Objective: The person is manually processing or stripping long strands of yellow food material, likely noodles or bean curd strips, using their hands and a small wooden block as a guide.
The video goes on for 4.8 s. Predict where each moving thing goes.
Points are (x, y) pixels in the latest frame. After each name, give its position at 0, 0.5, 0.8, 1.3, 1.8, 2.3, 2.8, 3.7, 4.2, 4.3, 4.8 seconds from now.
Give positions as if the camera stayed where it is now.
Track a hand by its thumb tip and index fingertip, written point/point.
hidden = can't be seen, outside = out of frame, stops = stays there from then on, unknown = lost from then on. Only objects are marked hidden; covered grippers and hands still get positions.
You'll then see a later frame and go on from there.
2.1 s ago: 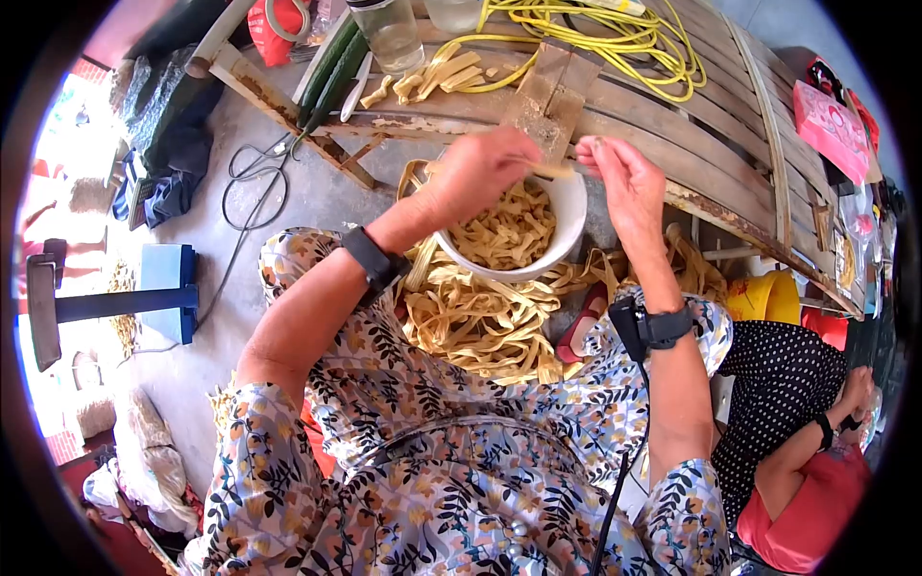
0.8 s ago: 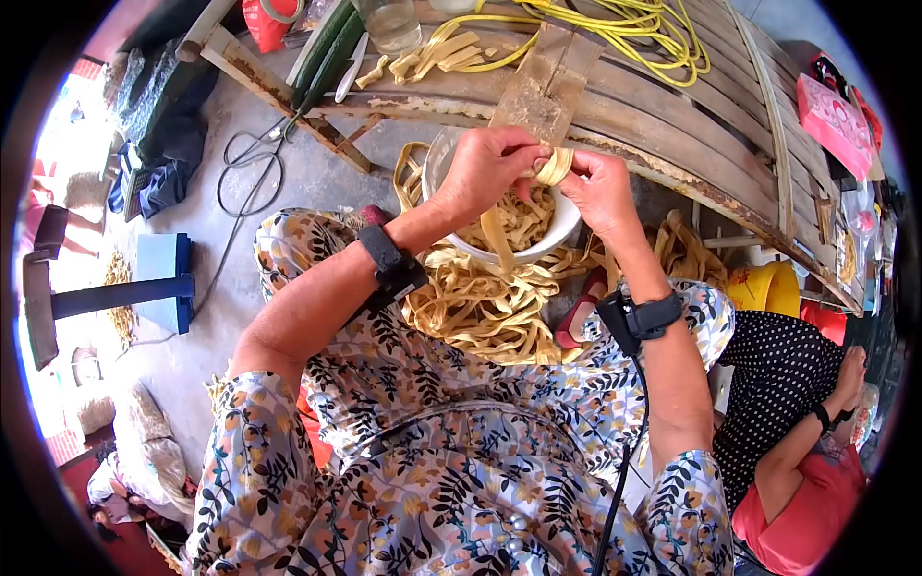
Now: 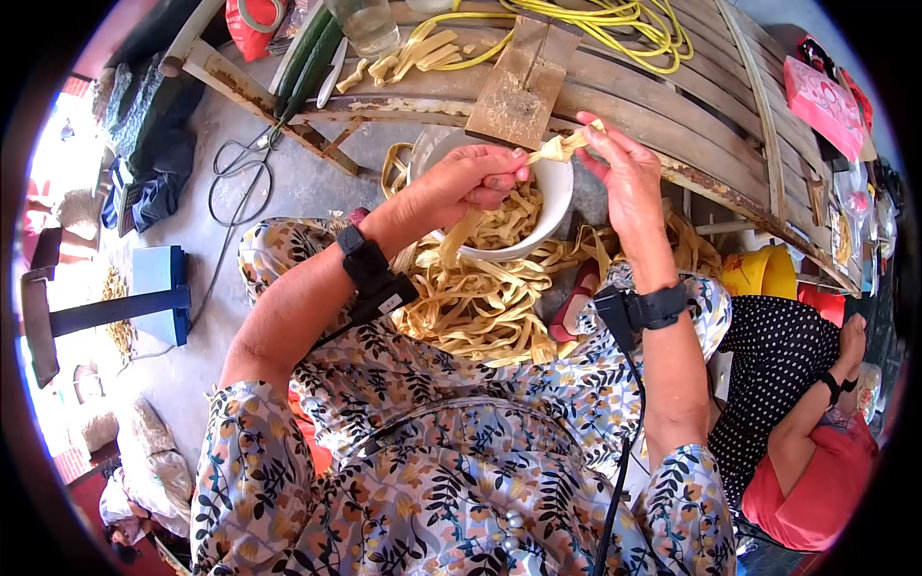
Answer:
long yellow bean curd strip: (530, 158) (530, 160) (526, 158) (517, 147) (517, 139) (519, 68) (517, 43) (529, 130) (531, 157) (527, 134) (545, 139)
left hand: (518, 157)/(525, 177) (515, 158)/(512, 181) (507, 155)/(504, 178) (498, 143)/(495, 167) (499, 134)/(493, 160) (482, 69)/(482, 84) (490, 42)/(485, 48) (495, 128)/(508, 118) (503, 126)/(503, 138) (513, 125)/(529, 141) (528, 132)/(538, 142)
right hand: (590, 132)/(584, 123) (553, 154)/(547, 151) (558, 147)/(549, 151) (586, 116)/(578, 127) (557, 140)/(543, 128) (585, 66)/(579, 69) (575, 50)/(571, 51) (591, 109)/(579, 106) (548, 184)/(510, 196) (571, 127)/(525, 135) (539, 138)/(550, 120)

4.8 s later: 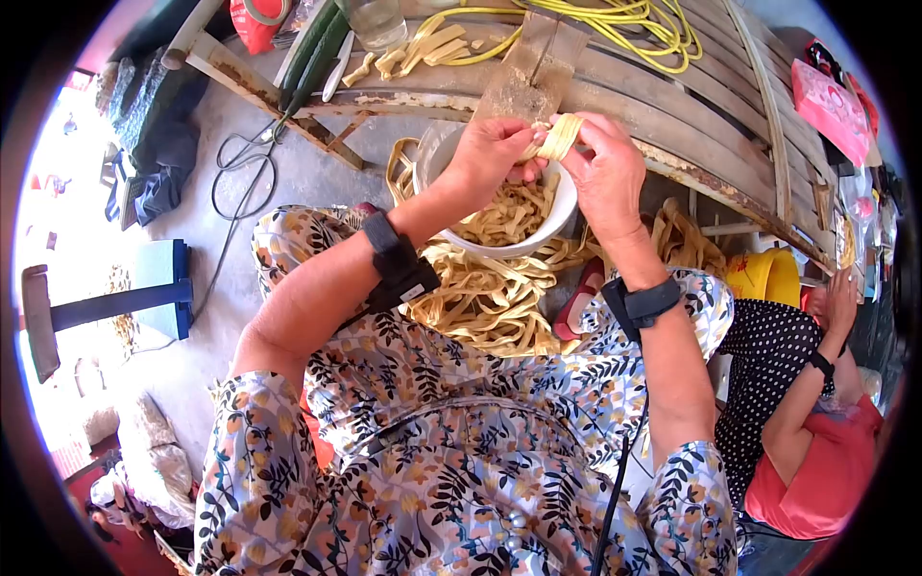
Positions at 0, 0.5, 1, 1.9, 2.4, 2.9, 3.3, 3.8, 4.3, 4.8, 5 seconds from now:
long yellow bean curd strip: (556, 138) (541, 151) (554, 150) (529, 158) (537, 119) (533, 113) (529, 156) (442, 123) (432, 108) (432, 121) (433, 118)
left hand: (539, 131)/(548, 140) (545, 154)/(532, 144) (538, 150)/(546, 173) (521, 149)/(522, 172) (512, 126)/(513, 131) (515, 134)/(522, 146) (509, 147)/(535, 187) (437, 69)/(462, 65) (422, 66)/(443, 61) (410, 72)/(431, 63) (419, 67)/(441, 62)
right hand: (550, 137)/(561, 119) (540, 166)/(539, 160) (604, 126)/(594, 121) (563, 145)/(555, 147) (576, 101)/(559, 113) (603, 72)/(588, 82) (596, 118)/(579, 120) (486, 176)/(459, 124) (451, 153)/(423, 118) (490, 127)/(465, 94) (454, 148)/(464, 110)

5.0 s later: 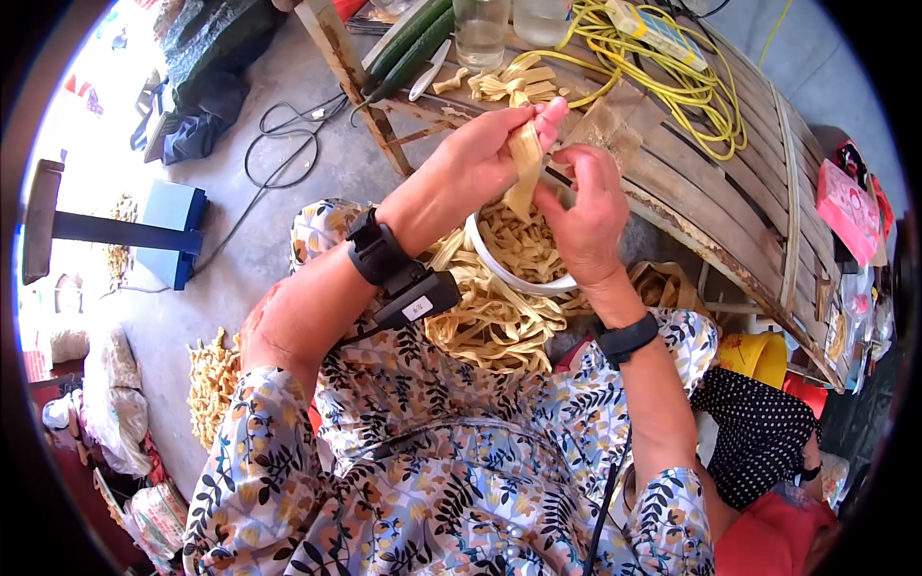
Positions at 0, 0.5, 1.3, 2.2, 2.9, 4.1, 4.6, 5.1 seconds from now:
long yellow bean curd strip: (526, 156) (557, 160) (561, 182) (589, 188) (576, 182) (557, 208) (559, 191) (559, 189)
left hand: (523, 103)/(545, 105) (552, 136)/(558, 139) (544, 173)/(561, 161) (571, 186)/(581, 165) (573, 187)/(585, 169) (564, 175)/(570, 191) (568, 177)/(571, 186) (560, 192)/(564, 190)
right hand: (538, 189)/(561, 159) (549, 182)/(550, 165) (579, 195)/(574, 192) (604, 193)/(585, 178) (593, 198)/(574, 194) (615, 195)/(597, 194) (573, 213)/(565, 205) (569, 224)/(564, 226)

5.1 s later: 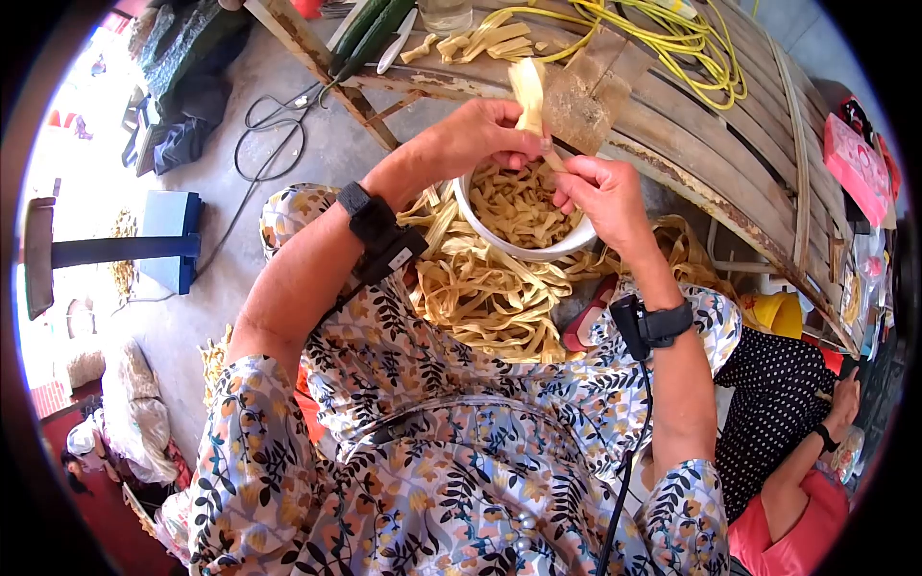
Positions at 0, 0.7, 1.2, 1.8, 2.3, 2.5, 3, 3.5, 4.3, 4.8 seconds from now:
long yellow bean curd strip: (542, 141) (539, 148) (541, 143) (545, 145) (557, 113) (571, 98) (596, 54) (595, 49) (584, 53) (603, 65)
small yellow bean curd knot: hidden hidden hidden hidden hidden hidden hidden hidden (637, 103) (666, 93)
left hand: (543, 143)/(548, 142) (536, 131)/(534, 140) (539, 131)/(538, 142) (545, 133)/(545, 133) (544, 93)/(553, 101) (557, 88)/(563, 90) (585, 47)/(587, 45) (583, 43)/(585, 41) (568, 43)/(576, 45) (601, 65)/(606, 62)
right hand: (557, 178)/(552, 181) (562, 186)/(559, 196) (564, 183)/(559, 191) (572, 178)/(568, 187) (617, 148)/(609, 132) (634, 124)/(626, 110) (644, 82)/(646, 74) (641, 77)/(643, 69) (659, 92)/(629, 85) (627, 76)/(623, 72)

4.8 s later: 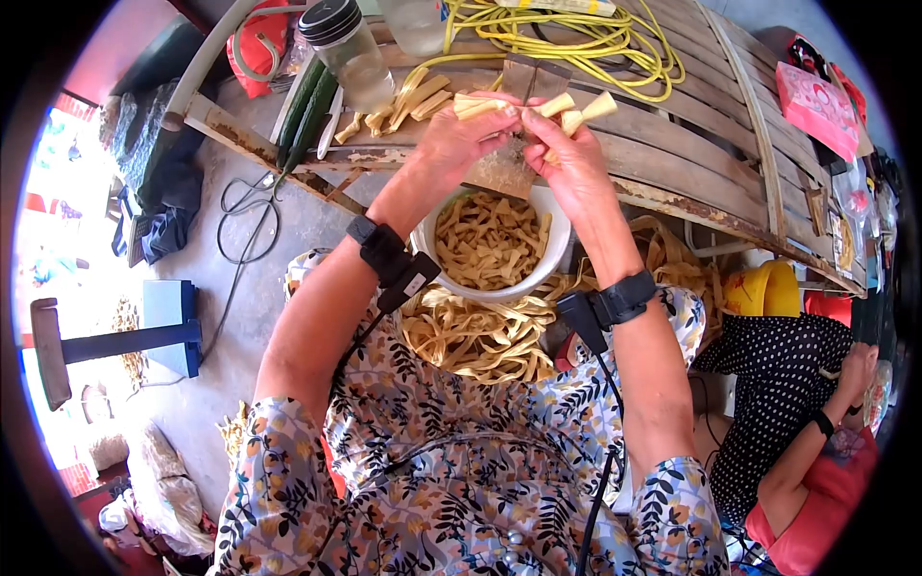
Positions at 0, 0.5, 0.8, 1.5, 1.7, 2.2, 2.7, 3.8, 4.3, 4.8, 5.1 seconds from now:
long yellow bean curd strip: (511, 109) (543, 103) (546, 106) (545, 116) (556, 128) (534, 149) (521, 208) (489, 197) (476, 144) (505, 117) (513, 105)
small yellow bean curd knot: (579, 118) (594, 124) (597, 126) (581, 128) (592, 136) (591, 153) (566, 186) (525, 244) (524, 221) (517, 151) (523, 142)
left hand: (508, 110)/(515, 104) (503, 93)/(502, 88) (509, 94)/(507, 92) (507, 99)/(506, 97) (481, 96)/(484, 94) (456, 86)/(452, 81) (505, 219)/(507, 219) (468, 210)/(474, 208) (465, 167)/(475, 159) (519, 145)/(519, 144) (520, 133)/(521, 139)
right hand: (535, 114)/(534, 109) (554, 105)/(558, 98) (559, 108)/(564, 105) (544, 120)/(548, 116) (556, 127)/(556, 125) (549, 150)/(538, 139) (525, 184)/(516, 185) (527, 197)/(513, 239) (505, 198)/(494, 209) (515, 163)/(510, 174) (521, 141)/(515, 149)

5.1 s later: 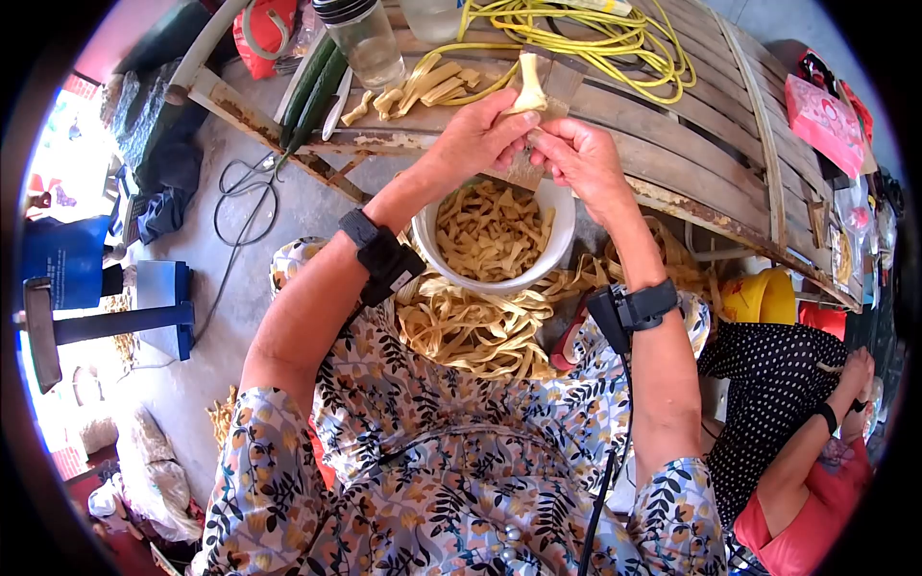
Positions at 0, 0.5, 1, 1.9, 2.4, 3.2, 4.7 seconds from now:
long yellow bean curd strip: (529, 95) (517, 84) (525, 63) (534, 65) (516, 68) (476, 64) (498, 233)
small yellow bean curd knot: (536, 132) (531, 130) (544, 98) (546, 97) (547, 114) (572, 130) (525, 245)
left hand: (534, 123)/(534, 130) (520, 109)/(520, 111) (532, 84)/(534, 88) (534, 85)/(535, 84) (517, 86)/(516, 88) (464, 68)/(480, 78) (500, 233)/(504, 224)
right hand: (535, 132)/(527, 139) (527, 140)/(521, 145) (554, 98)/(551, 98) (555, 98)/(555, 97) (554, 112)/(552, 116) (577, 121)/(571, 121) (516, 220)/(505, 217)

